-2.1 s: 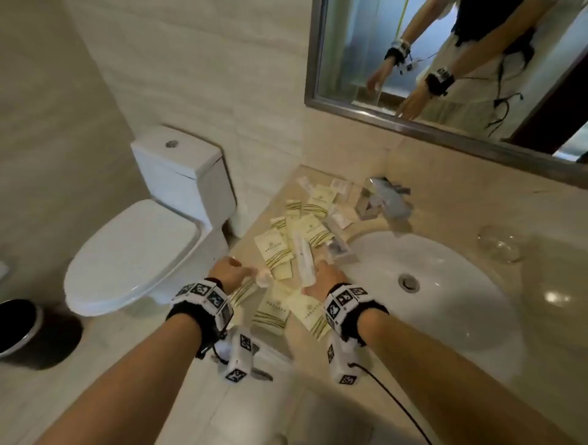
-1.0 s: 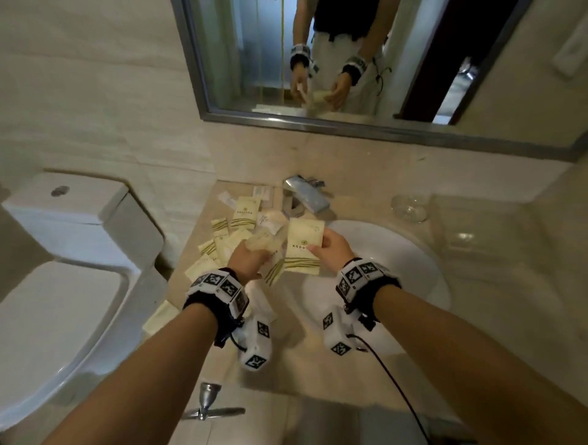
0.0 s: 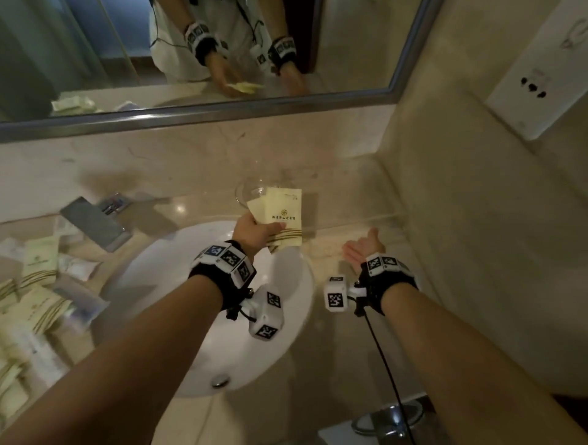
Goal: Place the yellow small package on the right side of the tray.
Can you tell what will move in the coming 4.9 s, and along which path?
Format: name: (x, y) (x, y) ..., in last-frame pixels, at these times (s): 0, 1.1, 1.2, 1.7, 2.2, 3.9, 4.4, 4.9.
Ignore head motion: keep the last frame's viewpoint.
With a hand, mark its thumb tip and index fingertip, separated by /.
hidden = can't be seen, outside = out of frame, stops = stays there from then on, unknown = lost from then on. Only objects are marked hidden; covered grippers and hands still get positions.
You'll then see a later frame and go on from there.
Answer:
small yellow striped packet: (260, 213) (271, 204) (273, 203) (284, 204) (294, 210) (325, 243) stops
small yellow striped packet: (284, 217) (295, 211) (297, 210) (308, 211) (317, 216) (332, 224) (385, 245) (378, 232)
clear acrylic tray: (345, 204) (342, 205) (345, 210) (355, 244) stops
left hand: (285, 227)/(278, 215) (295, 219)/(289, 209) (299, 218)/(292, 208) (308, 220)/(305, 207) (318, 225)/(310, 211) (330, 230)/(330, 222) (320, 219)/(321, 226) (288, 211)/(297, 227)
right hand: (369, 226)/(348, 241) (350, 225)/(339, 230) (348, 241)/(347, 243) (357, 275)/(353, 275) (355, 238)/(352, 260) (340, 226)/(343, 232) (392, 247)/(394, 252) (388, 240)/(388, 242)

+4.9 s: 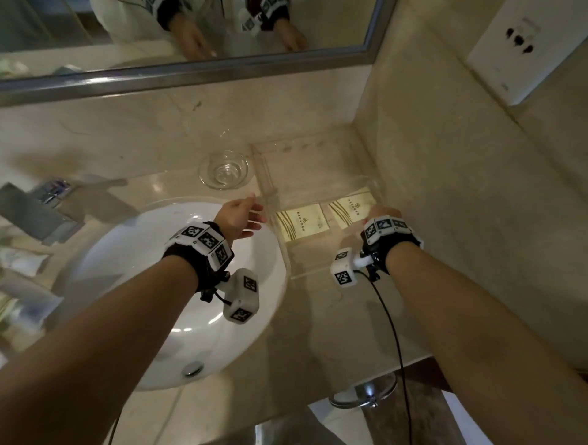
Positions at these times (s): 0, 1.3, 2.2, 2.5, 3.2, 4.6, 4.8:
small yellow striped packet: hidden outside outside outside (200, 176) (260, 202) (285, 204)
small yellow striped packet: hidden outside outside outside (236, 161) (298, 221) (299, 219)
left hand: (253, 191)/(264, 209) outside outside outside (208, 174)/(208, 182) (241, 195)/(238, 169) (265, 197)/(264, 170)
right hand: (363, 218)/(362, 219) outside outside (4, 243)/outside (230, 175)/(231, 174) (316, 212)/(319, 219) (298, 194)/(297, 211)

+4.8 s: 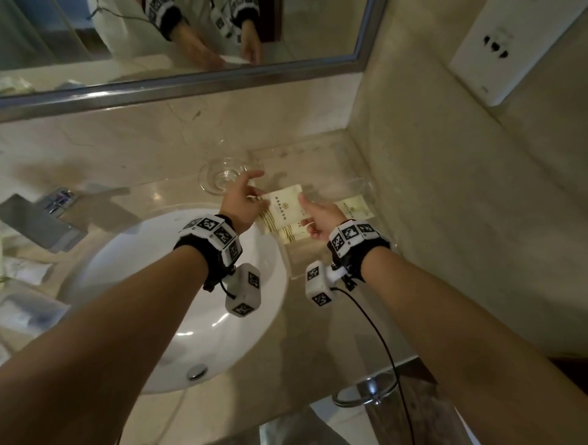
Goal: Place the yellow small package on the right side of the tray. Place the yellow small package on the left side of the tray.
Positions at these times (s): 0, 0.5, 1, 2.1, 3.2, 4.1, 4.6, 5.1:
small yellow striped packet: (284, 207) (360, 224) (348, 211) hidden hidden hidden hidden hidden
left hand: (265, 201)/(262, 175) (279, 203)/(288, 180) (255, 199)/(261, 180) outside outside outside outside outside
right hand: (296, 197)/(296, 214) (371, 227)/(369, 230) (363, 197)/(363, 208) outside outside outside outside outside

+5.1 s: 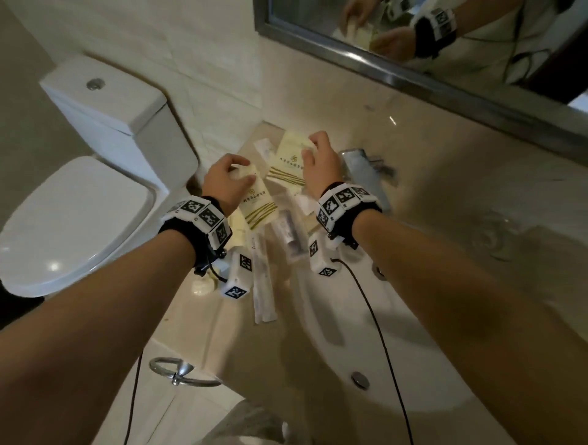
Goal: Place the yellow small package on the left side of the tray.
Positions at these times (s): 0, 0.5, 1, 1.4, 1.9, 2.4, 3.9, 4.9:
small yellow striped packet: (254, 197) (417, 210) (535, 319) (522, 328) (528, 326) outside outside outside
small yellow striped packet: (292, 160) (496, 194) outside (555, 346) (545, 334) (557, 336) stops
left hand: (253, 173)/(250, 164) (432, 181)/(428, 176) (550, 290)/(560, 294) (540, 303)/(545, 305) (537, 295)/(542, 299) outside outside (287, 204)/(292, 209)
right hand: (310, 148)/(308, 141) (539, 189)/(535, 182) outside outside/(584, 373) (582, 352)/(573, 362) outside outside (331, 224)/(336, 240)

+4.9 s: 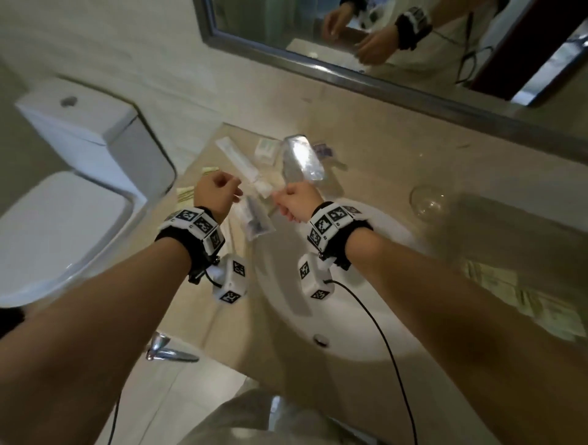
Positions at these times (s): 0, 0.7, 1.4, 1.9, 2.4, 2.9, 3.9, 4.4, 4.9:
long yellow striped packet: (186, 195) (183, 217) (146, 191) (202, 142) (384, 142) (500, 254) (499, 277) (545, 280) (540, 292)
long yellow striped packet: hidden (193, 191) (180, 178) (225, 153) (437, 169) outside (546, 344) outside outside
left hand: (236, 180)/(241, 184) (189, 222)/(167, 212) (149, 201)/(151, 204) (213, 135)/(212, 142) (390, 151)/(386, 144) (507, 257)/(504, 260) (511, 277)/(502, 277) (547, 284)/(543, 273) (524, 262)/(524, 253)
right hand: (275, 194)/(279, 205) (204, 195)/(218, 186) (191, 190)/(194, 186) (233, 154)/(235, 162) (418, 189)/(417, 191) outside (571, 336)/(569, 345) (545, 322)/(527, 319) (554, 344)/(549, 331)

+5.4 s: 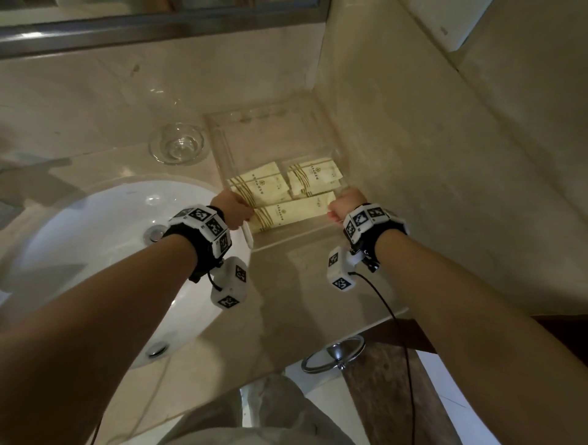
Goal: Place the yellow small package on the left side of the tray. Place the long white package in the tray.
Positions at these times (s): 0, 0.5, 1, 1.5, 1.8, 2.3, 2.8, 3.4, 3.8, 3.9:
long white package: outside outside outside outside outside outside outside outside (12, 172) (70, 167)
long white package with logo: outside outside outside outside outside outside outside outside (138, 166) (175, 167)
left hand: (250, 212)/(251, 218) (226, 189)/(226, 193) outside outside outside outside outside outside (88, 170)/(70, 186) (133, 180)/(120, 182)
right hand: (329, 206)/(329, 205) (328, 192)/(331, 203) (89, 137)/(91, 157) outside outside outside outside outside (173, 106)/(177, 105) (225, 109)/(227, 110)

